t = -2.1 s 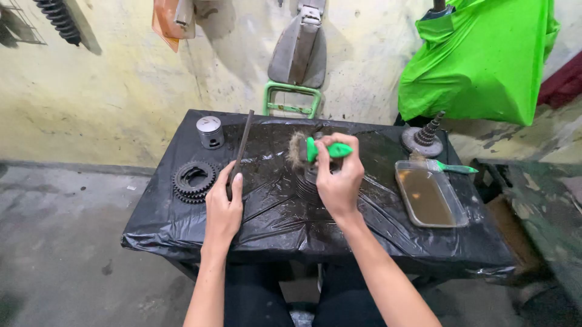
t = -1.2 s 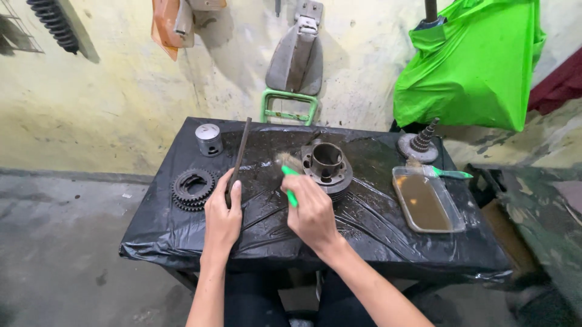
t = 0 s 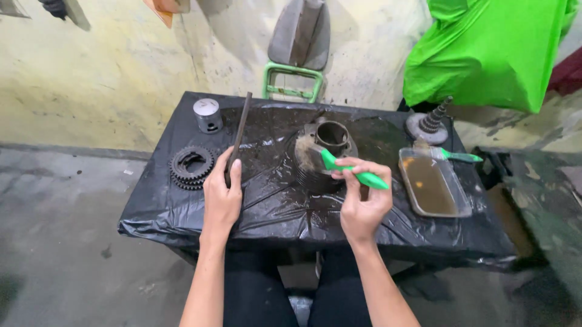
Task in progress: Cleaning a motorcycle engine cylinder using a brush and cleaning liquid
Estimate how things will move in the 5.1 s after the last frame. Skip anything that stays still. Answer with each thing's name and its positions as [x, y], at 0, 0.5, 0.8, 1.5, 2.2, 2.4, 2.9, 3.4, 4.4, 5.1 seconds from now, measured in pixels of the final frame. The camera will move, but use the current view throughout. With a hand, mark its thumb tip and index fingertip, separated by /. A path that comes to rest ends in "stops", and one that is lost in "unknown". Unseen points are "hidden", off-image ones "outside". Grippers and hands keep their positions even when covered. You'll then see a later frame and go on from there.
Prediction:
green-handled paintbrush: [338, 164] [354, 171] [336, 164] [362, 176] [371, 176] [339, 170] [394, 164] [385, 131] [329, 105] [348, 105]
right hand: [349, 165]/[354, 172] [362, 175]/[368, 185] [344, 168]/[348, 178] [369, 178]/[372, 188] [383, 177]/[388, 188] [352, 170]/[358, 180] [419, 164]/[423, 166] [405, 126]/[409, 127] [338, 89]/[344, 86] [357, 87]/[363, 86]

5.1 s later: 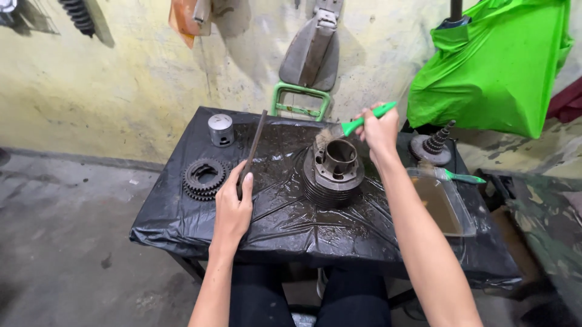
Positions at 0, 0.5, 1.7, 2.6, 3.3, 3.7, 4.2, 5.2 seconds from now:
green-handled paintbrush: [355, 124] [398, 136] [406, 136] [312, 127] [319, 127] [314, 129] [309, 155] [319, 155]
right hand: [364, 108]/[370, 107] [414, 125]/[424, 123] [425, 120]/[435, 119] [310, 137]/[306, 126] [312, 136]/[311, 127] [312, 137]/[308, 131] [308, 159]/[306, 156] [316, 162]/[313, 155]

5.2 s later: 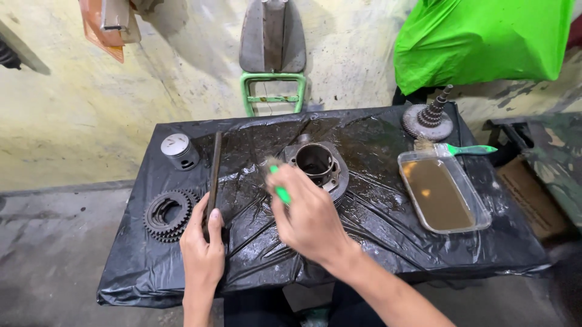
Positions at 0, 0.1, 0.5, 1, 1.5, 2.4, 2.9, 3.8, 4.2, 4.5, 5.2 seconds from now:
green-handled paintbrush: [278, 184] [299, 205] [306, 217] [373, 210] [392, 177] [385, 162] [383, 151] [357, 123] [376, 195] [373, 234] [378, 212]
right hand: [278, 193]/[271, 187] [298, 215]/[298, 215] [312, 228]/[313, 229] [393, 207]/[400, 208] [419, 164]/[428, 170] [408, 148]/[416, 147] [406, 138]/[414, 136] [372, 112]/[379, 109] [383, 223]/[384, 194] [387, 256]/[379, 229] [392, 231]/[385, 207]

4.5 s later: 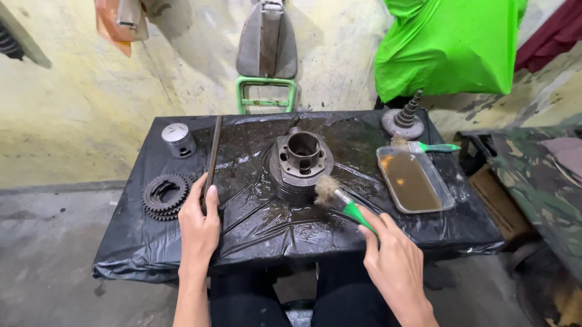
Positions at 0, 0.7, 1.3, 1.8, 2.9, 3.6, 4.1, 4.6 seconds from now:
green-handled paintbrush: [353, 210] [358, 194] [327, 211] [340, 217] [310, 207] [340, 198] [313, 198] [269, 170]
right hand: [364, 228]/[358, 206] [369, 209]/[364, 189] [339, 226]/[333, 209] [354, 231]/[347, 214] [312, 222]/[317, 205] [344, 213]/[349, 201] [320, 213]/[325, 202] [279, 187]/[273, 171]

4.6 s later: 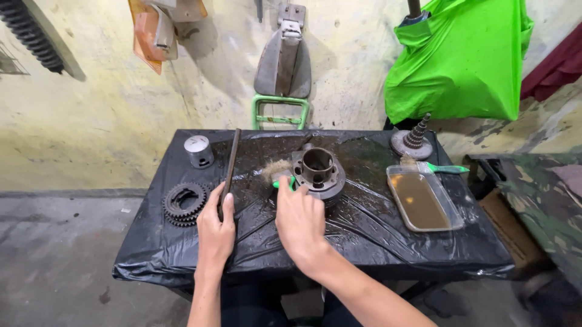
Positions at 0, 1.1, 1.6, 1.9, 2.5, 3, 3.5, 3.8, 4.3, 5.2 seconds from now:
green-handled paintbrush: [284, 183] [289, 216] [339, 246] [319, 168] [285, 135] [284, 128] [291, 130] [283, 144] [293, 156] [319, 188]
right hand: [292, 200]/[287, 184] [299, 237]/[292, 216] [347, 264]/[358, 254] [327, 160]/[331, 161] [278, 128]/[284, 113] [278, 121]/[285, 103] [286, 119]/[297, 97] [277, 145]/[280, 130] [286, 152]/[295, 137] [323, 180]/[322, 181]

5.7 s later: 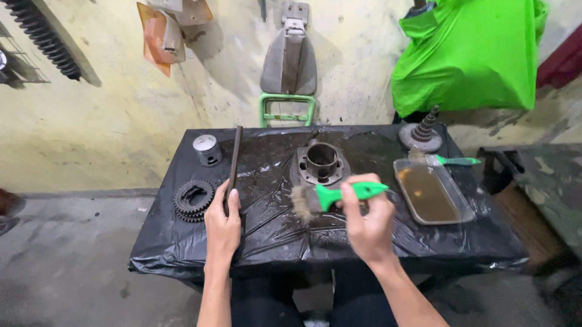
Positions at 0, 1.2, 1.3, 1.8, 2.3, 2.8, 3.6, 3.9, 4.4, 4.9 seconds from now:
green-handled paintbrush: [334, 195] [385, 163] [387, 152] [386, 156] [390, 162] [365, 123] [390, 141] [375, 147] [350, 195] [389, 175]
right hand: [347, 186]/[343, 187] [405, 146]/[402, 154] [407, 136]/[404, 143] [405, 143]/[402, 150] [407, 150]/[405, 158] [379, 107]/[380, 114] [408, 123]/[406, 131] [391, 136]/[390, 144] [371, 186]/[369, 191] [412, 162]/[408, 170]

